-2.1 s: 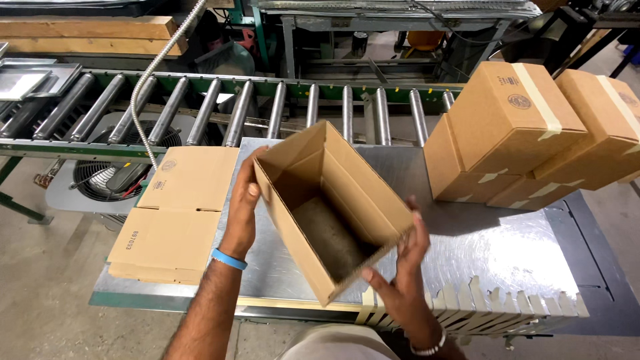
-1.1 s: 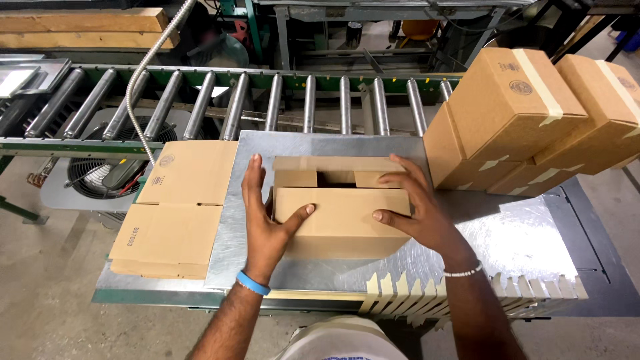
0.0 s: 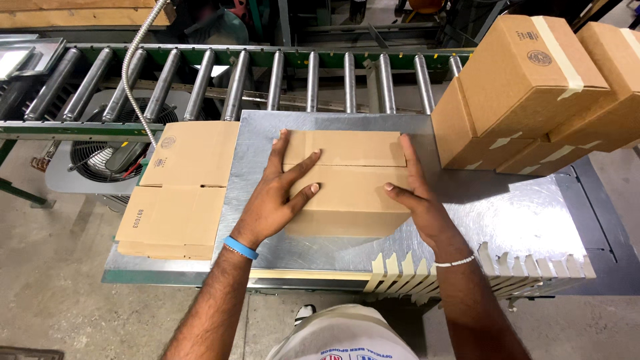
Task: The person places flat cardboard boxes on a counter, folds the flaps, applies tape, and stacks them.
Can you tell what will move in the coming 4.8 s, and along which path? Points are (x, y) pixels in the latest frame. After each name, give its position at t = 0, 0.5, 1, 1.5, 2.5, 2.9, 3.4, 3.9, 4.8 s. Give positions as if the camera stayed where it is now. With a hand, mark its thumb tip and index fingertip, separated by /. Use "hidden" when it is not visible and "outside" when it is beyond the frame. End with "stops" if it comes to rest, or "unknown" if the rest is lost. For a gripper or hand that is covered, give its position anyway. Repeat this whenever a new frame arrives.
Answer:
strip of masking tape: (376, 272) (376, 272) (374, 273) (374, 275) (370, 299) (381, 350) (354, 287) (353, 287) (355, 183)
left hand: (317, 187)/(322, 152) (310, 184)/(323, 157) (306, 185)/(320, 158) (306, 186)/(319, 158) (305, 179)/(318, 155) (301, 178)/(316, 155) (306, 180)/(319, 154) (309, 182)/(322, 155) (380, 186)/(346, 131)
right hand: (385, 183)/(402, 136) (382, 183)/(401, 135) (382, 260)/(380, 250) (382, 257)/(381, 257) (383, 323)/(385, 331) outside (370, 280)/(370, 274) (376, 254)/(376, 240) (364, 152)/(372, 131)

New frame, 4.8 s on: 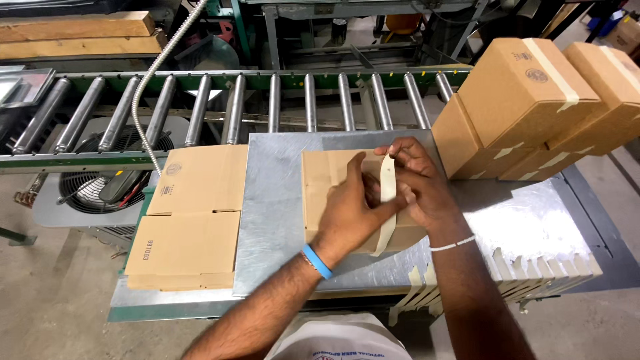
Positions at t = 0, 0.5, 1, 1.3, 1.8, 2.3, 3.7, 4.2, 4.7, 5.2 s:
strip of masking tape: (388, 203) (374, 181) (326, 172) (337, 172) (363, 179) (365, 180) (371, 184) (368, 186) (338, 151) (374, 177)
left hand: (412, 205)/(368, 153) (388, 212)/(367, 177) (275, 192)/(273, 184) (271, 179)/(269, 176) (296, 178)/(295, 181) (302, 178)/(300, 183) (331, 207)/(319, 175) (329, 208)/(318, 176) stops
right hand: (387, 172)/(394, 152) (394, 157)/(409, 154) (398, 154)/(411, 158) (407, 151)/(421, 161) (428, 155)/(439, 166) (432, 158)/(441, 163) (440, 179)/(441, 186) (441, 184)/(442, 188) (379, 115)/(388, 122) (454, 164)/(459, 170)

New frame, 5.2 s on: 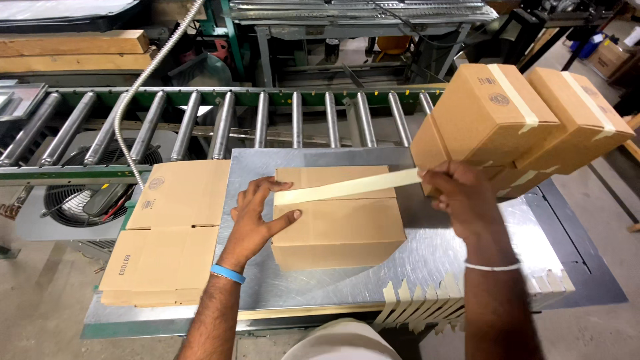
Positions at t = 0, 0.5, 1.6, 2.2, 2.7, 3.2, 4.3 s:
small cardboard box: (337, 216) (337, 215) (332, 214) (337, 214) (336, 213) (345, 221) (340, 201)
strip of masking tape: (346, 187) (343, 197) (329, 197) (337, 199) (338, 195) (345, 222) hidden
left hand: (302, 217)/(290, 189) (300, 218)/(289, 188) (420, 237)/(399, 192) (315, 218)/(282, 189) (317, 222)/(283, 188) (297, 244)/(277, 208) (311, 230)/(301, 219)
right hand: (422, 175)/(427, 181) (410, 193)/(415, 198) (393, 204)/(396, 209) (392, 203)/(390, 206) (389, 214)/(381, 220) (437, 202)/(408, 207) (372, 232)/(379, 200)

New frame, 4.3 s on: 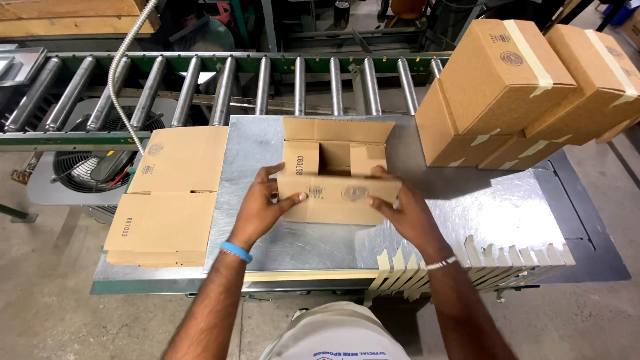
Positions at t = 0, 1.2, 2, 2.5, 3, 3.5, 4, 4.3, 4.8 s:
strip of masking tape: (382, 272) (382, 272) (375, 282) (374, 286) (377, 315) outside (344, 243) (320, 194) (332, 184)
left hand: (305, 200)/(296, 190) (303, 188)/(311, 170) (301, 189)/(310, 172) (302, 187)/(310, 170) (302, 185)/(309, 167) (300, 186)/(308, 168) (305, 188)/(314, 168) (307, 186)/(315, 168) (336, 195)/(328, 187)
right hand: (366, 204)/(375, 172) (396, 227)/(396, 216) (387, 265)/(386, 267) (389, 271)/(388, 269) (390, 321)/(388, 320) (413, 346)/(418, 352) (348, 188)/(365, 182) (333, 143)/(347, 140) (344, 144)/(358, 145)

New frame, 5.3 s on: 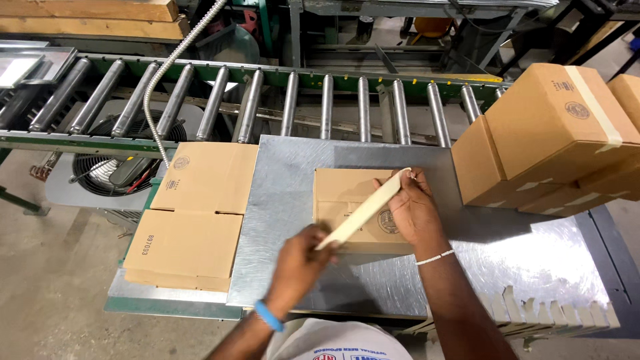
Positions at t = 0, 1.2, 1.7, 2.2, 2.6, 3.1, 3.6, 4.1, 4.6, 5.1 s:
strip of masking tape: (363, 211) (365, 202) (365, 203) (359, 200) (361, 201) (362, 201) (363, 202) (365, 201) (369, 201) (384, 192)
left hand: (336, 244)/(334, 237) (312, 194)/(310, 199) (313, 198)/(312, 207) (301, 194)/(298, 200) (310, 198)/(298, 195) (310, 195)/(307, 200) (314, 197)/(313, 204) (311, 196)/(312, 201) (335, 217)/(332, 188) (333, 217)/(330, 188)
right hand: (404, 175)/(408, 177) (426, 186)/(430, 192) (425, 185)/(428, 191) (425, 184)/(428, 190) (425, 184)/(428, 189) (424, 185)/(426, 188) (424, 184)/(426, 188) (423, 184)/(425, 188) (425, 182)/(426, 186) (458, 185)/(464, 189)

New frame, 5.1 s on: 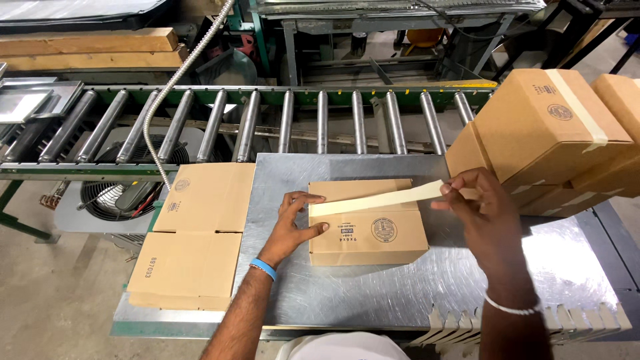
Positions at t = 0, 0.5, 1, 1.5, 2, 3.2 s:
strip of masking tape: (376, 201) (378, 204) (378, 216) (373, 219) stops
left hand: (329, 229)/(325, 200) (332, 231)/(325, 200) (333, 232)/(326, 201) (333, 233)/(327, 201) (331, 232)/(317, 191) (344, 232)/(323, 201)
right hand: (446, 189)/(452, 193) (452, 198)/(451, 203) (450, 222)/(453, 227) (440, 228)/(443, 233) (416, 233)/(416, 236) (411, 233)/(405, 239)

